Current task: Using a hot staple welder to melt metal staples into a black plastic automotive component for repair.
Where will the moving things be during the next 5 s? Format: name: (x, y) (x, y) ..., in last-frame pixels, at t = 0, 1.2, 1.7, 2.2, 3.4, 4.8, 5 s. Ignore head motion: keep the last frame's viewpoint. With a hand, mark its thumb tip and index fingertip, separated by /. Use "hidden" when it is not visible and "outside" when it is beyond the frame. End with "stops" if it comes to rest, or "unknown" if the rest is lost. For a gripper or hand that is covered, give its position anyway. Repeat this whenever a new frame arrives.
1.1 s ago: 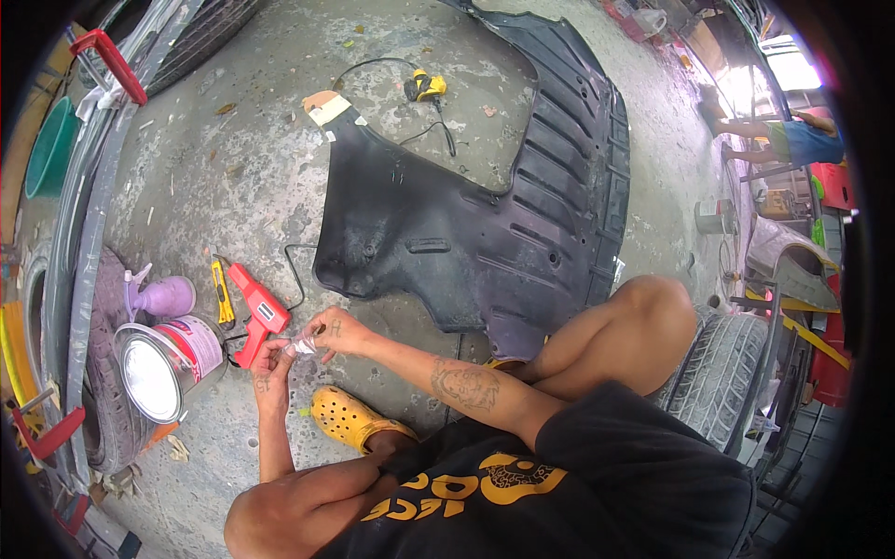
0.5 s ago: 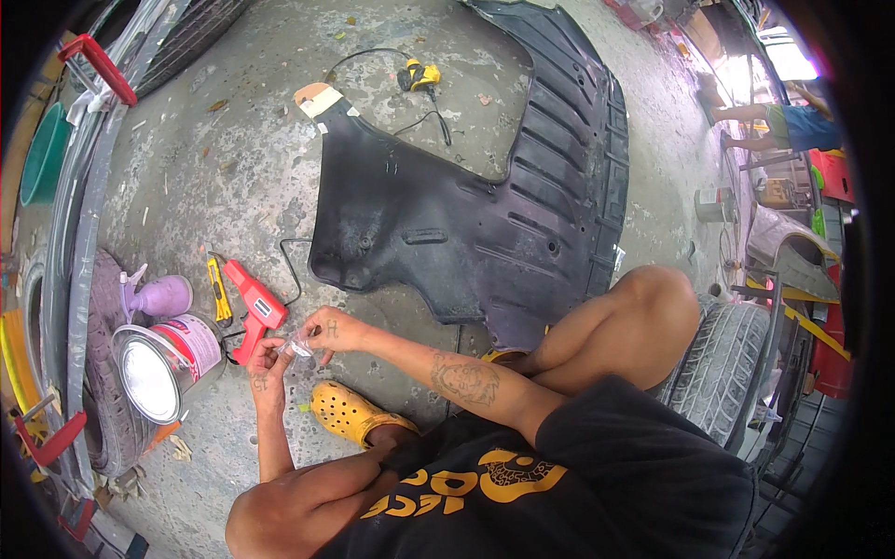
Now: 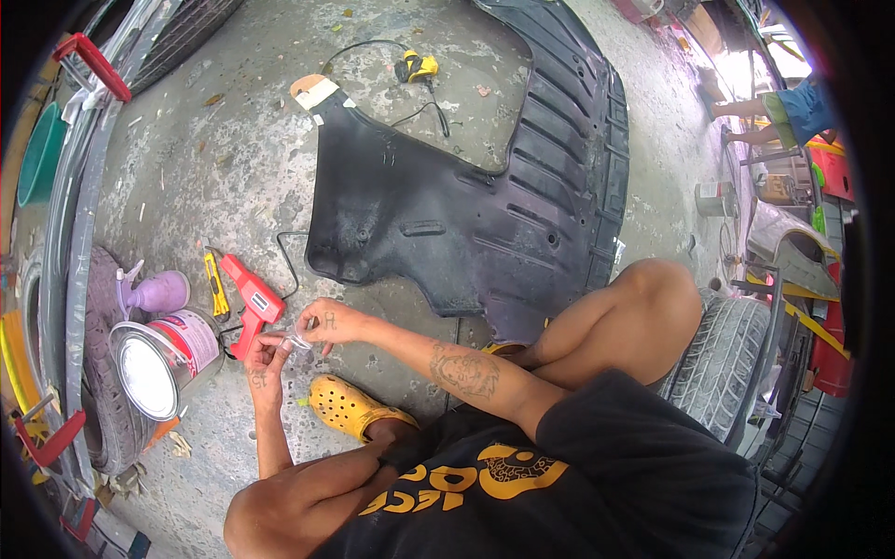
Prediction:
small clear plastic bag of staples: (298, 344) (296, 339) (286, 341) (240, 357) (280, 303) (265, 314) (265, 316)
left hand: (287, 344)/(281, 340) (287, 343)/(279, 338) (273, 345)/(270, 340) (249, 362)/(241, 356) (268, 316)/(259, 311) (255, 311)/(254, 305) (254, 309)/(254, 304)
right hand: (304, 339)/(302, 335) (303, 334)/(295, 330) (287, 336)/(280, 335) (244, 344)/(248, 344) (275, 314)/(278, 308) (262, 292)/(258, 295) (263, 294)/(258, 295)

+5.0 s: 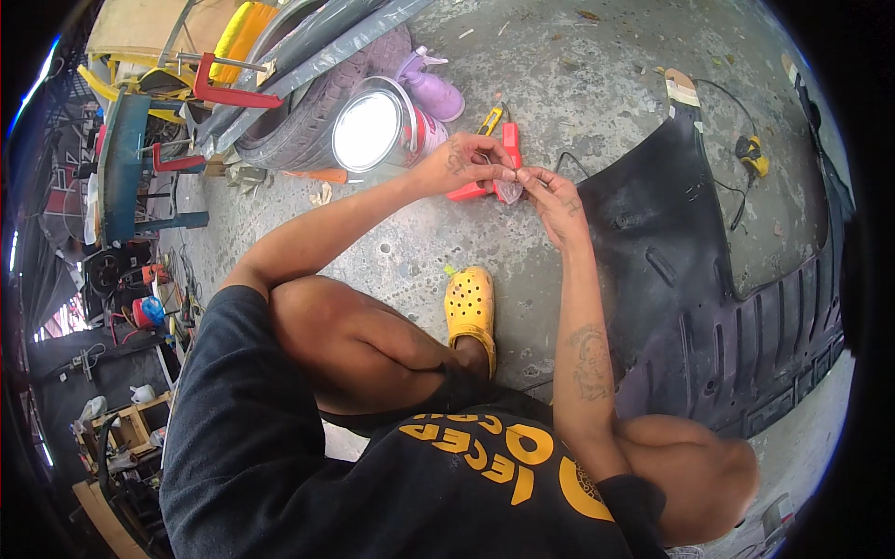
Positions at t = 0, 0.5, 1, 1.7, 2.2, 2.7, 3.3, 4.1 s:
small clear plastic bag of staples: (508, 189) (516, 173) (524, 168) (526, 167) (524, 169) (525, 187) (528, 226) (520, 224)
left hand: (509, 175)/(510, 172) (506, 157)/(508, 160) (508, 150)/(512, 154) (514, 142)/(523, 151) (506, 135)/(516, 140) (483, 173)/(486, 179) (434, 224)/(433, 227) (508, 234)/(506, 238)
right hand: (522, 174)/(514, 171) (527, 171)/(522, 157) (530, 170)/(527, 157) (530, 169)/(529, 153) (530, 177)/(527, 160) (528, 192)/(527, 177) (528, 230)/(529, 214) (524, 231)/(530, 214)

